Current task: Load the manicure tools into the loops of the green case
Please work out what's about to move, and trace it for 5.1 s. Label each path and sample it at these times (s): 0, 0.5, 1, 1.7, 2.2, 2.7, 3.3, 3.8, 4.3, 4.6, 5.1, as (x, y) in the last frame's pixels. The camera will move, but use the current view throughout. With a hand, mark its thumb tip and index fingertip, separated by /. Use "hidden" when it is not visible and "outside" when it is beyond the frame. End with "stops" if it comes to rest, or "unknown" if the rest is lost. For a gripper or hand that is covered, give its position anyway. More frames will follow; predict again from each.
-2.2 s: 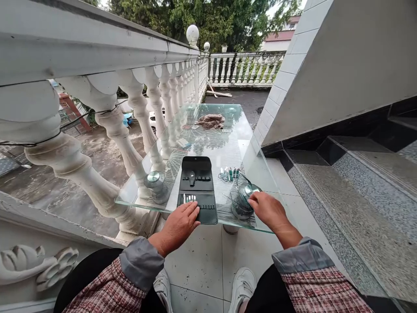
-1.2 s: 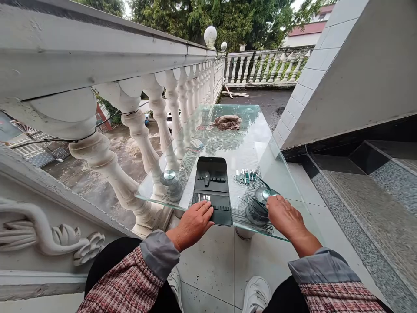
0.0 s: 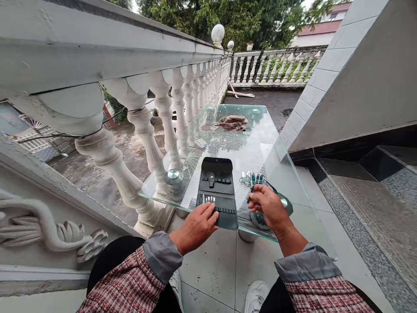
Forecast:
slim green manicure tool: (250, 194) (218, 200) (216, 203) stops
right hand: (249, 193)/(253, 191) (220, 194)/(221, 196) (221, 197)/(221, 198) (219, 203)/(220, 205) (222, 195)/(216, 195) (223, 196)/(217, 199) (259, 182)/(256, 178) (296, 203)/(295, 202) (285, 207)/(284, 210) (288, 208)/(284, 208) (290, 208)/(283, 209)

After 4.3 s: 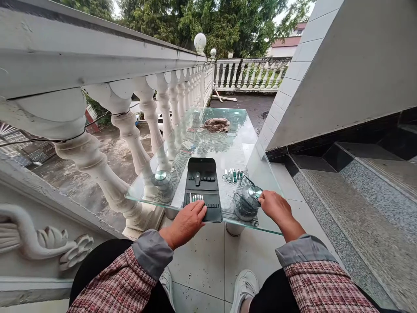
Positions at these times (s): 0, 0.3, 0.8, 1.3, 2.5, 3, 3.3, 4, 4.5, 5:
green-handled steel manicure tool: (260, 201) (259, 200) (257, 199) (236, 193) (205, 197) (204, 201) (204, 202) (204, 207) stops
left hand: (203, 223)/(207, 209) (203, 225)/(206, 207) (201, 227)/(203, 205) (203, 225)/(205, 209) (200, 219)/(205, 210) (202, 223)/(206, 208) (201, 222)/(206, 210) (199, 228)/(198, 198) (204, 232)/(201, 201) (202, 237)/(205, 204)
right hand: (260, 198)/(260, 201) (263, 199)/(260, 200) (264, 199)/(259, 200) (237, 191)/(235, 193) (205, 197)/(204, 189) (206, 199)/(204, 196) (206, 198)/(204, 197) (255, 180)/(259, 173) (249, 200)/(250, 202) (207, 217)/(210, 218)

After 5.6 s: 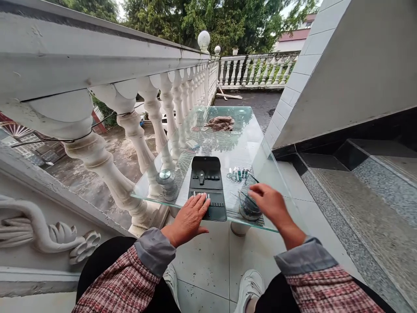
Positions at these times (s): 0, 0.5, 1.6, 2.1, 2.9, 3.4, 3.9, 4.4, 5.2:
thin green manicure pick: hidden (264, 201) (236, 193) (213, 195) (208, 201) stops
slender dark manicure tool: hidden hidden hidden hidden hidden hidden hidden (248, 200) (232, 199)
right hand: (248, 194)/(247, 194) (263, 200)/(266, 205) (235, 193)/(235, 184) (214, 190)/(214, 181) (212, 193)/(209, 195) (217, 191)/(214, 185) (255, 194)/(254, 195) (249, 198)/(249, 201) (229, 193)/(230, 184)

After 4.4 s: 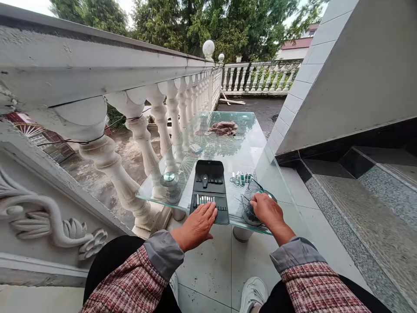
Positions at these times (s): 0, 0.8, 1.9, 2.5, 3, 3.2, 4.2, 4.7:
dark green manicure case: (209, 191) (209, 191) (209, 191) (209, 191) (210, 197) (211, 199) (210, 202) (210, 203)
slender dark manicure tool: (251, 203) (235, 202) (218, 200) (218, 201) (218, 206) (219, 208) (217, 214) (218, 214)
left hand: (212, 238)/(218, 211) (210, 236)/(214, 206) (211, 238)/(216, 210) (209, 237)/(215, 210) (215, 242)/(218, 219) (227, 249)/(224, 243) (216, 226)/(213, 222) (216, 224)/(213, 222)
right hand: (252, 201)/(252, 205) (233, 196)/(233, 187) (219, 194)/(217, 188) (217, 194)/(218, 189) (217, 199)/(218, 194) (218, 200)/(220, 195) (218, 206)/(221, 200) (217, 205)/(221, 201)

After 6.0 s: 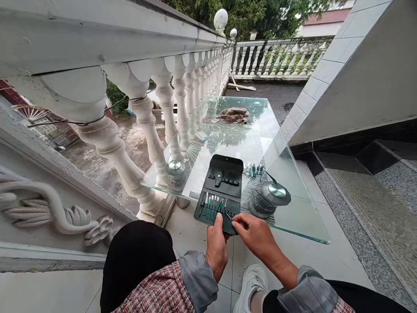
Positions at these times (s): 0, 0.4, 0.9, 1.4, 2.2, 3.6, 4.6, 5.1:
dark green manicure case: (221, 193) (221, 194) (216, 195) (214, 196) (215, 194) (215, 191) (214, 186) (214, 186)
thin steel manicure needle: hidden hidden hidden hidden hidden hidden (246, 186) (230, 184)
left hand: (221, 213)/(227, 217) (225, 217)/(235, 224) (229, 221)/(238, 223) (229, 222)/(239, 225) (228, 218)/(238, 227) (231, 217)/(235, 223) (222, 192)/(223, 192) (219, 193)/(219, 194)
right hand: (236, 222)/(234, 227) (240, 226)/(240, 231) (236, 224)/(235, 228) (235, 223)/(233, 223) (241, 230)/(236, 229) (234, 220)/(229, 222) (246, 186)/(248, 190) (228, 178)/(230, 180)

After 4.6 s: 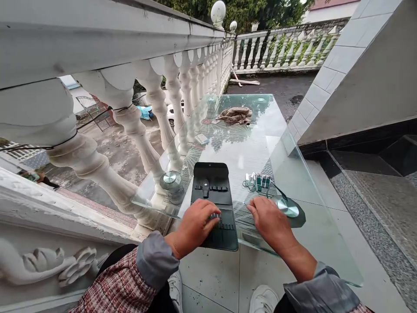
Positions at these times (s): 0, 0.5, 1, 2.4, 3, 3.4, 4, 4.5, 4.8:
thin steel manicure needle: (249, 206) (229, 205) (226, 207) (225, 205) (224, 209) (222, 210) (221, 214) (221, 217) (222, 222)
right hand: (249, 207)/(252, 212) (227, 200)/(230, 199) (226, 196)/(230, 197) (230, 194)/(228, 196) (225, 198)/(226, 200) (223, 200)/(224, 201) (225, 203)/(223, 206) (225, 207)/(223, 211) (247, 194)/(247, 193)

